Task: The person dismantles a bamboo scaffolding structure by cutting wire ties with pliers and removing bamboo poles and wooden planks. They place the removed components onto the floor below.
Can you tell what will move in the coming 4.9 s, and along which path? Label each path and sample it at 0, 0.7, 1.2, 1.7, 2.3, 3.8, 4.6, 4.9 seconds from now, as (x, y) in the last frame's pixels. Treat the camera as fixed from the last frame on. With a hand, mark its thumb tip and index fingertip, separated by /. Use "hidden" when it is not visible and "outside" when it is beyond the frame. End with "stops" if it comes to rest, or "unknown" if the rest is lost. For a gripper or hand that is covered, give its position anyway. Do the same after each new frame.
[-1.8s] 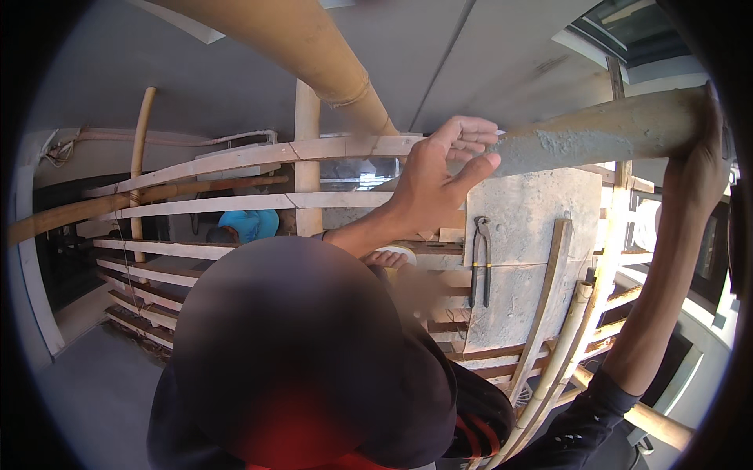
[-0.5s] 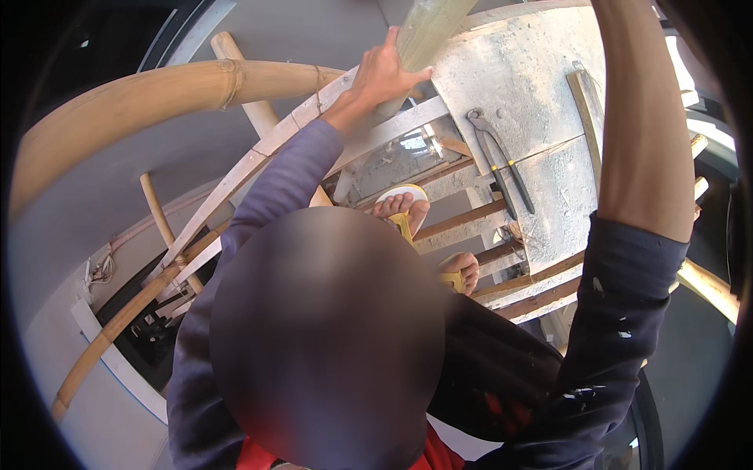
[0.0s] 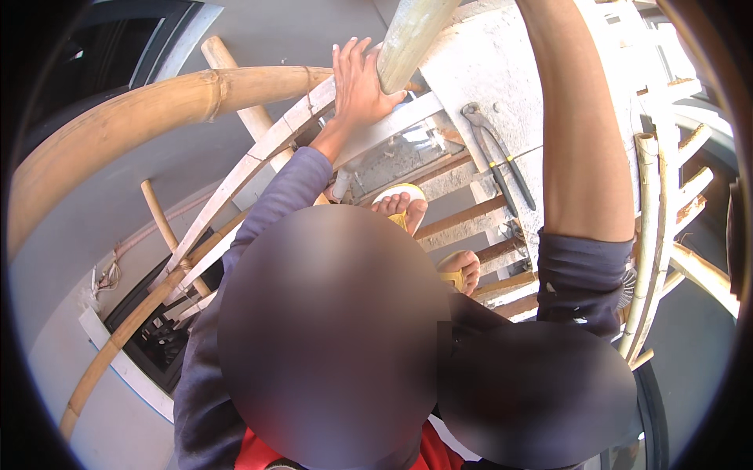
cement-stained bamboo pole: (409, 45) (386, 11) (375, 84) (371, 103) hidden hidden hidden hidden
black-and-yellow pliers: (494, 153) (494, 153) (494, 153) (494, 153) (504, 166) (622, 272) (585, 368) (586, 368)
left hand: (403, 93)/(378, 48) (429, 3)/outside (395, 58)/(369, 27) (375, 81)/(345, 48) (483, 158)/(505, 141) (605, 219)/(638, 234) (583, 173)/(608, 168) (587, 169)/(610, 165)

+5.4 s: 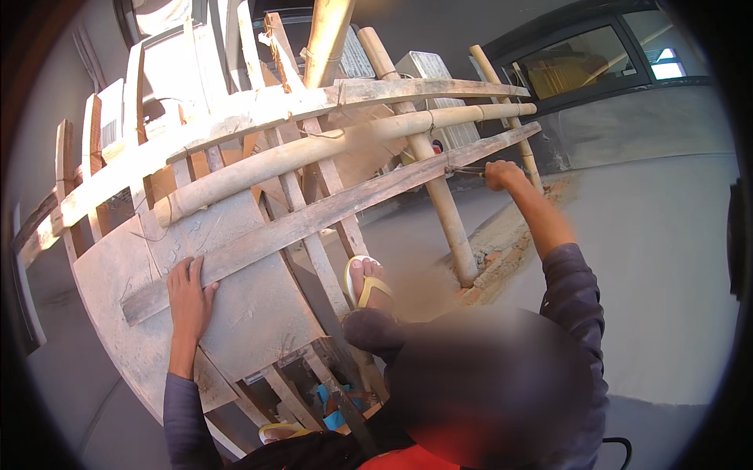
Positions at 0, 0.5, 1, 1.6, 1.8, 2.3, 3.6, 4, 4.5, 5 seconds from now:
black-and-yellow pliers: (473, 172) (470, 175) (471, 185) (458, 199) (464, 197) (464, 186) (438, 209) (429, 209) (421, 207) (409, 226)
piece of tie wire: (448, 164) (448, 164) (448, 164) (448, 164) (448, 164) (448, 164) (445, 167) (442, 169) (441, 171) (411, 198)
left hand: (212, 287)/(198, 257) (214, 294)/(199, 262) (208, 294)/(193, 262) (206, 297)/(191, 264) (208, 295)/(193, 261) (415, 249)/(403, 243) (318, 229)/(304, 198) (318, 239)/(314, 200) stops
right hand: (492, 180)/(491, 175) (488, 183)/(489, 180) (491, 193)/(483, 182) (466, 212)/(463, 197) (479, 216)/(476, 199) (478, 217)/(485, 189) (424, 221)/(427, 205) (410, 224)/(421, 205) (399, 217)/(410, 203) (401, 241)/(403, 231)

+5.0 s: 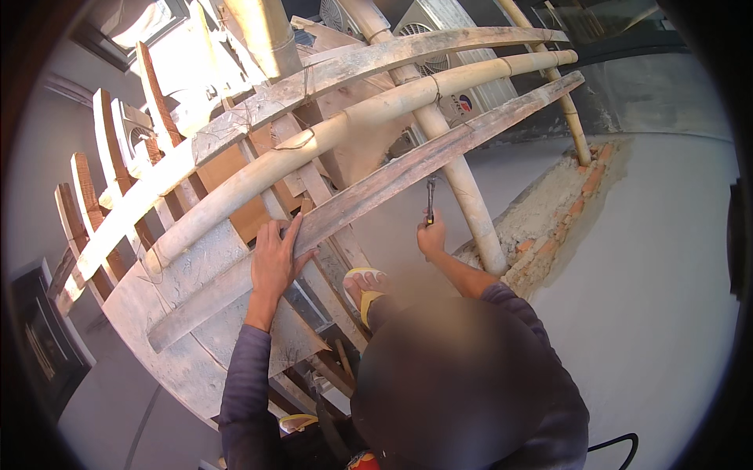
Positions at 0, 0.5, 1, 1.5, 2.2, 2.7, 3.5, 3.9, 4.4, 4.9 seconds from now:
black-and-yellow pliers: (431, 208) (441, 246) (461, 259) (277, 438) (233, 352) (254, 347) stops
long weathered wooden plank: (374, 189) (374, 189) (374, 189) (374, 189) (374, 189) (374, 189) (259, 193) (268, 272) (326, 267) (346, 254)
piece of tie wire: (433, 174) (429, 213) (432, 242) (261, 379) (165, 391) (185, 386) (185, 386) (185, 386) hidden hidden
left hand: (311, 255)/(298, 214) (319, 251)/(306, 208) (234, 357)/(212, 322) (255, 400)/(221, 376) (174, 378)/(175, 378) (233, 369)/(225, 363) (215, 374)/(187, 363) (219, 349)/(178, 335) (227, 358)/(207, 331) (241, 371)/(218, 346)
right hand: (423, 225)/(425, 213) (444, 259)/(446, 253) (498, 260)/(495, 247) (334, 421)/(318, 389) (268, 324)/(225, 319) (283, 318)/(251, 308) (348, 196)/(311, 165) (356, 245)/(305, 220) (344, 255)/(327, 216) (488, 134)/(475, 139)

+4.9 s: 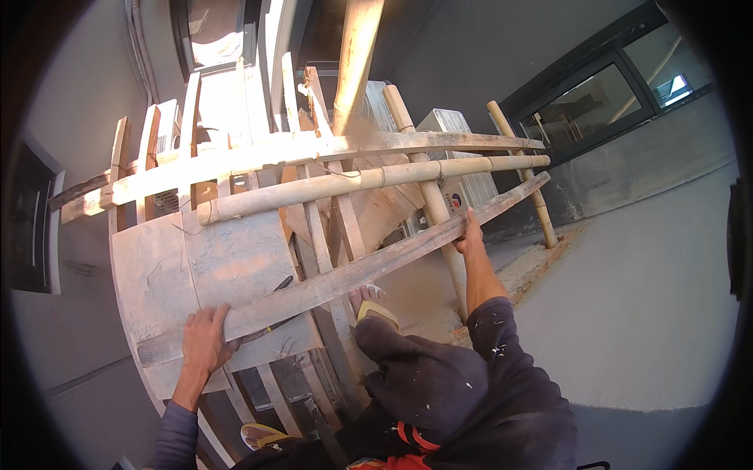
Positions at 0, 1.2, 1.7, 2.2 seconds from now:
long weathered wooden plank: (359, 273) (264, 360) (213, 348) (131, 444)
left hand: (236, 343)/(228, 306) (227, 447)/(199, 430) (218, 444)/(196, 442) outside/(161, 465)
right hand: (474, 204)/(465, 212) (547, 13)/outside unknown

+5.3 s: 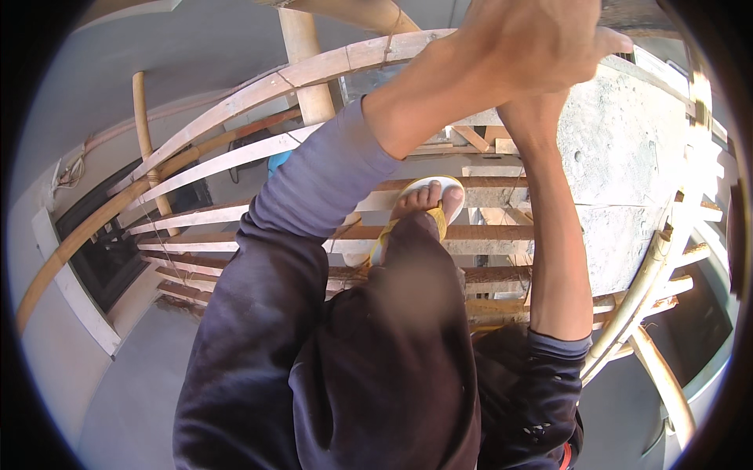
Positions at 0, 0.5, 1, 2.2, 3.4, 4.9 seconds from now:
black-and-yellow pliers: (578, 266) (578, 266) (578, 266) (578, 266) (578, 266) (565, 389)
long weathered wooden plank: (629, 16) (577, 33) (546, 51) (464, 54) (362, 93) hidden
left hand: (629, 26)/outside (545, 69)/(511, 13) (494, 95)/(461, 42) (430, 97)/(410, 63) (413, 144)/(421, 126) (615, 229)/(634, 224)

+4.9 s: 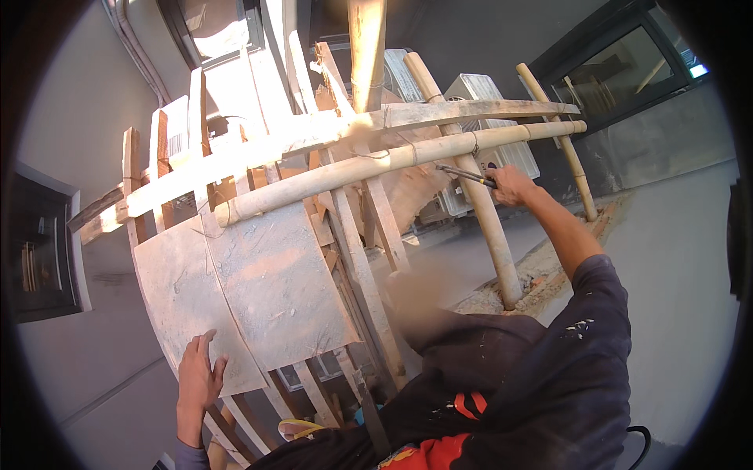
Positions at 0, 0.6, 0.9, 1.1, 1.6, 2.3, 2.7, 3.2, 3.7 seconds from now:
black-and-yellow pliers: (473, 177) (507, 170) (503, 163) (502, 161) (497, 160) (499, 169) (500, 162) (495, 164) (490, 166)
left hand: (226, 359)/(214, 332) (257, 249)/(255, 211) (247, 244)/(244, 207) (247, 245)/(245, 207) (255, 239)/(242, 200) (256, 232)/(240, 200) (255, 230)/(239, 197) (251, 233)/(238, 201) (259, 226)/(244, 197)
right hand: (498, 191)/(493, 183) (510, 193)/(514, 187) (508, 180)/(516, 163) (508, 175)/(515, 160) (511, 171)/(511, 170) (513, 183)/(507, 167) (519, 176)/(512, 162) (510, 171)/(504, 160) (496, 193)/(507, 173)

